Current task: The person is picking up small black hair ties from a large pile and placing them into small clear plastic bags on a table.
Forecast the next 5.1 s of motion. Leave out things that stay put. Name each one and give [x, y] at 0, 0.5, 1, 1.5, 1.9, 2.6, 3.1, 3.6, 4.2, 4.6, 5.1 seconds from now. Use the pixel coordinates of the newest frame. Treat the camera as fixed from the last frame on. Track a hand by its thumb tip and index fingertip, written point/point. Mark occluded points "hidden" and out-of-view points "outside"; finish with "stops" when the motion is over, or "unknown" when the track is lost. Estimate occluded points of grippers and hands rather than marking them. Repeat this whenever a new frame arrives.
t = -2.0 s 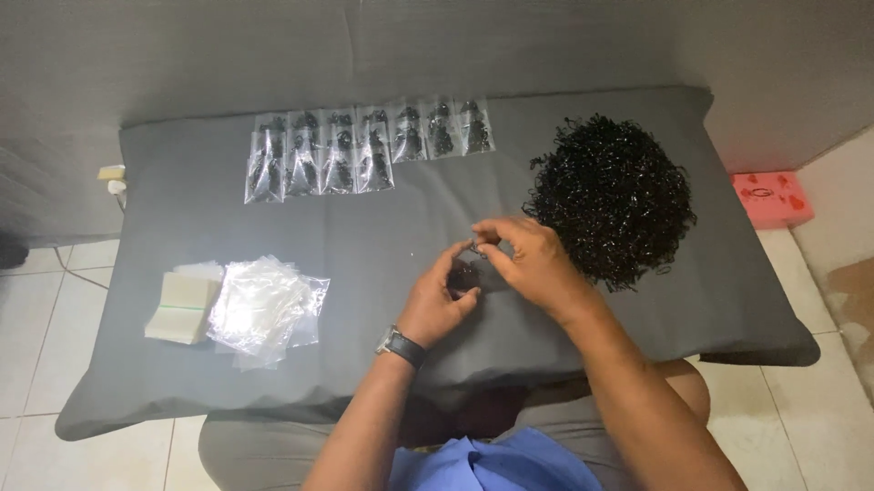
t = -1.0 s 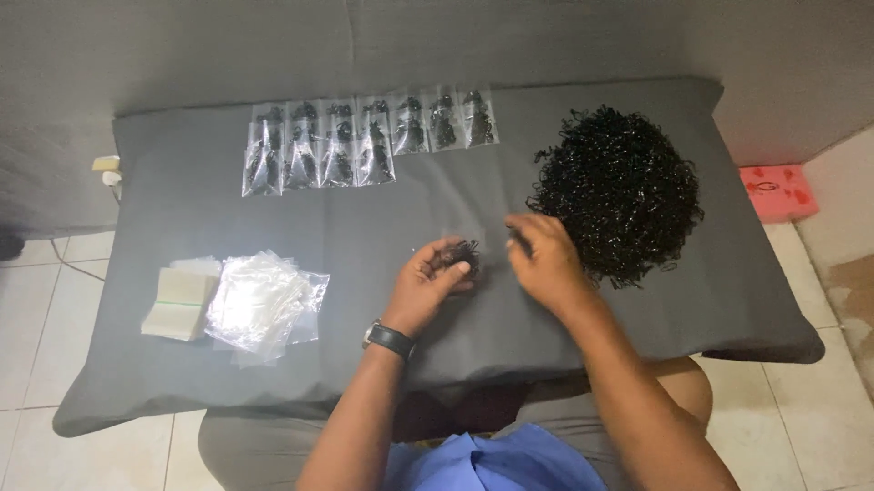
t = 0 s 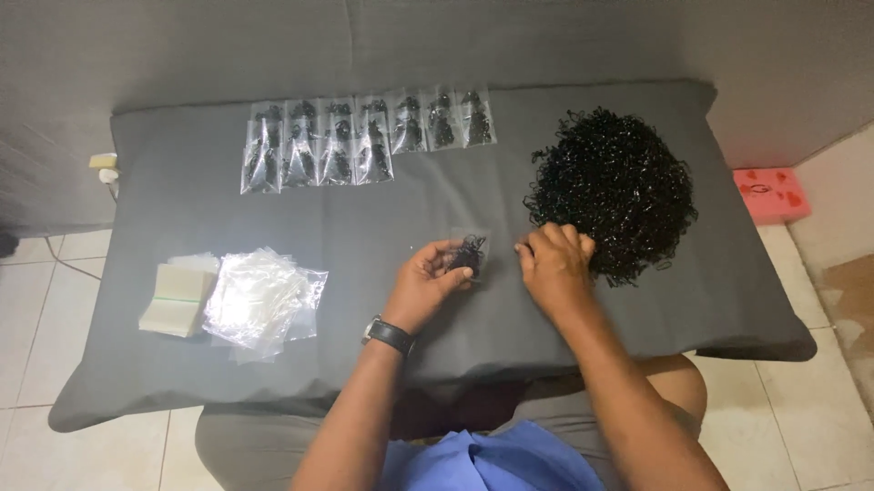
small clear plastic bag of black hair ties: [466, 255] [468, 262] [466, 262] [453, 252] [453, 251] [451, 251] [408, 164] [406, 155] stops
left hand: [474, 273]/[464, 243] [471, 277]/[464, 247] [476, 278]/[474, 247] [447, 250]/[446, 238] [456, 259]/[448, 241] [458, 259]/[448, 238] [412, 166]/[400, 161] [457, 205]/[438, 177] [460, 206]/[441, 175] [449, 261]/[428, 216] [293, 309]/[279, 284]
right hand: [521, 251]/[525, 249] [561, 236]/[559, 227] [483, 236]/[478, 231] [498, 260]/[492, 244] [508, 255]/[518, 231] [505, 257]/[518, 234] [501, 260]/[506, 238] [500, 256]/[504, 236] [501, 256]/[505, 235] [500, 257]/[511, 229] [497, 234]/[524, 207]

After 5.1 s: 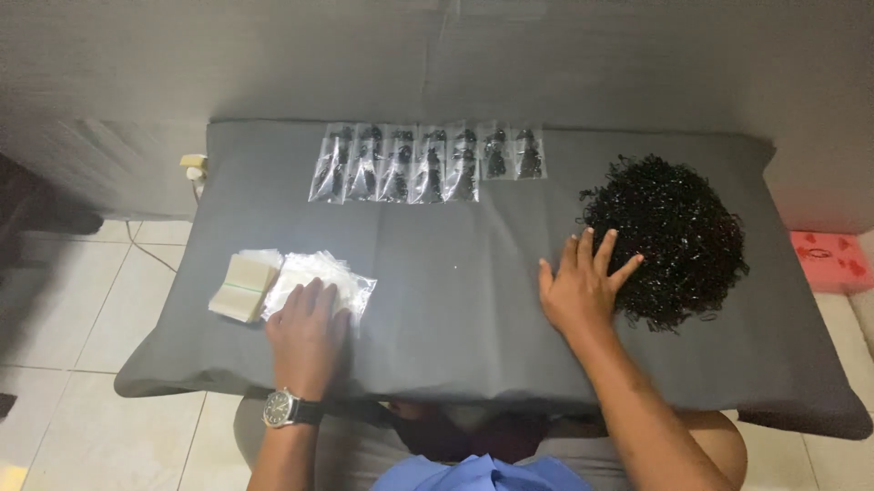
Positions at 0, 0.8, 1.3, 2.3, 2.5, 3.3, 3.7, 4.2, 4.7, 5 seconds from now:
small clear plastic bag: hidden hidden hidden hidden hidden [292, 276] [494, 293] [484, 306] [493, 291] [505, 300]
left hand: [346, 310]/[337, 286] [490, 262]/[475, 217] [494, 248]/[482, 206] [489, 256]/[479, 213] [424, 270]/[413, 238] [282, 279]/[286, 268] [477, 285]/[472, 279] [486, 292]/[480, 267] [474, 276]/[472, 275] [505, 293]/[495, 280]
right hand: [544, 264]/[573, 242] [545, 290]/[548, 271] [544, 288]/[547, 269] [546, 289]/[548, 271] [545, 290]/[548, 273] [542, 293]/[551, 266] [526, 301]/[523, 285] [504, 319]/[501, 291] [515, 290]/[519, 276] [519, 291]/[516, 298]

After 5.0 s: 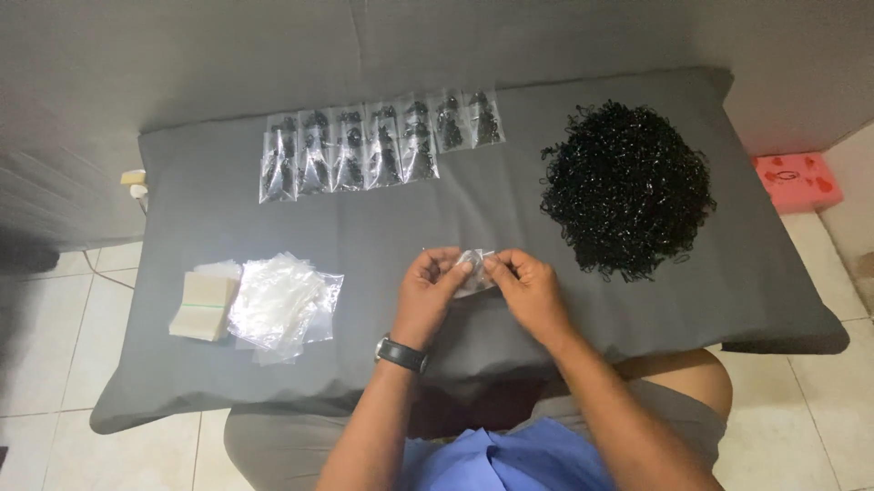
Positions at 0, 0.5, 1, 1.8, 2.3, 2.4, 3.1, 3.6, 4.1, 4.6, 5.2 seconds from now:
small clear plastic bag: [472, 273] [479, 275] [480, 288] [494, 271] [489, 276] [489, 282] [497, 284] [495, 279] [503, 280] [473, 239] [474, 236]
left hand: [471, 266]/[460, 254] [477, 270]/[469, 263] [461, 269]/[461, 238] [489, 292]/[474, 243] [477, 293]/[469, 256] [482, 300]/[473, 255] [490, 308]/[475, 251] [499, 319]/[478, 242] [507, 290]/[506, 239] [486, 244]/[473, 206] [486, 243]/[469, 206]
right hand: [486, 261]/[484, 269] [497, 270]/[502, 261] [475, 291]/[461, 292] [517, 271]/[502, 263] [517, 283]/[501, 273] [508, 288]/[489, 274] [523, 283]/[507, 278] [515, 289]/[500, 272] [503, 289]/[505, 264] [547, 228]/[549, 201] [571, 218]/[576, 214]

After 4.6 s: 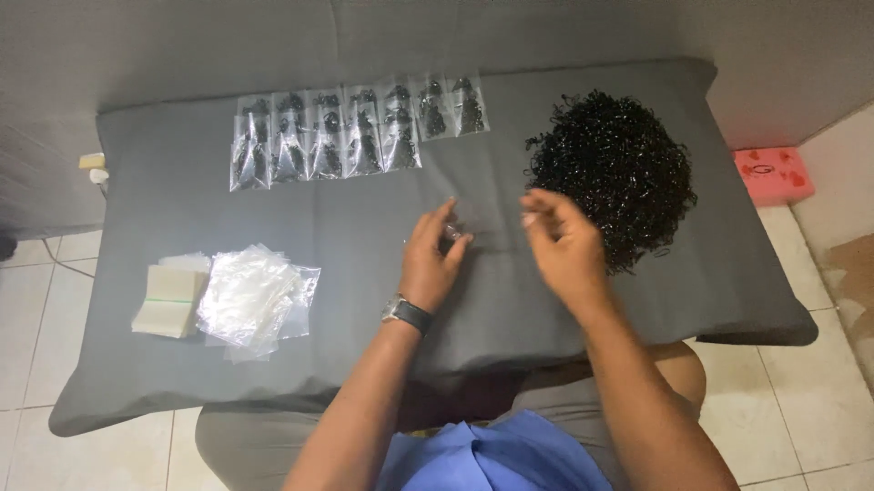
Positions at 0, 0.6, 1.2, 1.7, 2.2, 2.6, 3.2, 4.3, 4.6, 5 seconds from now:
small clear plastic bag: [455, 233] [456, 230] [459, 230] [434, 221] [426, 218] [433, 217] [437, 216] [459, 222] [459, 226] [459, 235]
left hand: [468, 238]/[454, 199] [468, 237]/[450, 199] [468, 240]/[453, 200] [455, 228]/[431, 195] [436, 220]/[409, 192] [446, 223]/[419, 194] [451, 226]/[425, 194] [473, 245]/[449, 199] [471, 242]/[450, 200] [470, 249]/[456, 203]
right hand: [529, 223]/[532, 195] [554, 212]/[559, 208] [488, 212]/[485, 207] [496, 193]/[487, 182] [505, 231]/[502, 231] [544, 216]/[548, 202] [556, 222]/[559, 202] [482, 211]/[472, 199] [478, 223]/[469, 216] [480, 229]/[473, 223]

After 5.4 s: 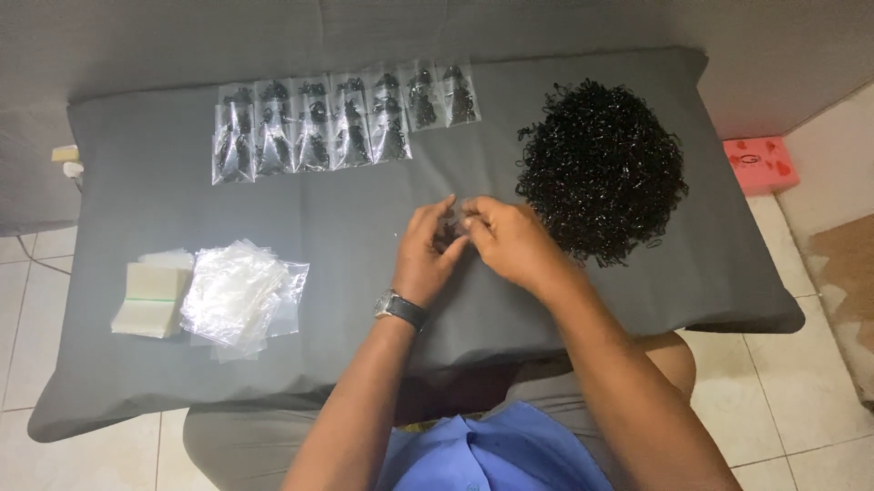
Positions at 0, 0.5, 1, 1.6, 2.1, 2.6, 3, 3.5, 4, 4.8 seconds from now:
right hand: [472, 222]/[463, 214] [578, 214]/[581, 207] [484, 195]/[485, 190] [511, 198]/[503, 194] [565, 231]/[571, 205] [525, 197]/[531, 186] [509, 196]/[499, 185] [574, 211]/[578, 208] [486, 194]/[489, 186] [483, 196]/[479, 195]

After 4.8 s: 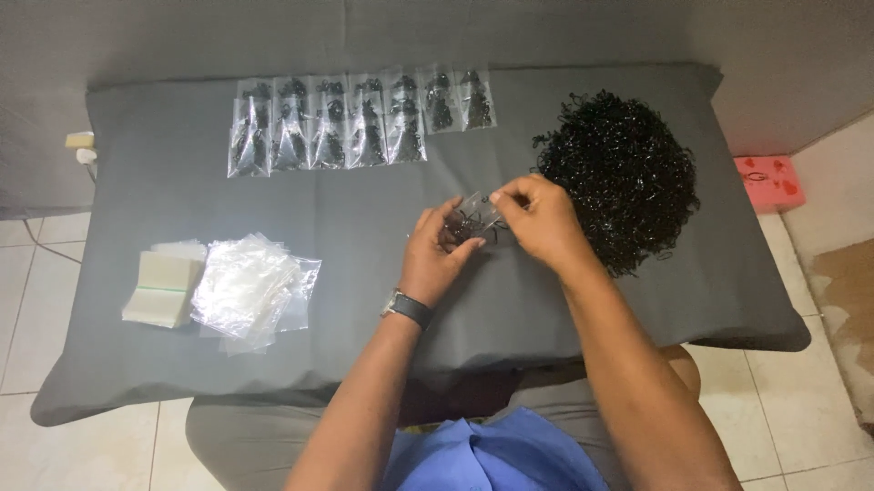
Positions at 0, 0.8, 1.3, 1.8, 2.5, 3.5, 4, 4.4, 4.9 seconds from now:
small clear plastic bag: [470, 221] [466, 221] [468, 222] [471, 225] [474, 223] [473, 224] [470, 230] [457, 225] [457, 233]
left hand: [480, 242]/[459, 199] [479, 242]/[453, 199] [480, 245]/[456, 201] [482, 246]/[461, 202] [482, 245]/[460, 201] [483, 247]/[460, 202] [485, 245]/[463, 202] [476, 239]/[464, 226] [479, 248]/[469, 223]
right hand: [499, 201]/[495, 200] [562, 222]/[576, 206] [573, 219]/[578, 212] [503, 213]/[501, 205] [503, 204]/[491, 195] [500, 206]/[501, 197] [493, 217]/[481, 210] [496, 246]/[493, 224] [557, 222]/[556, 211]

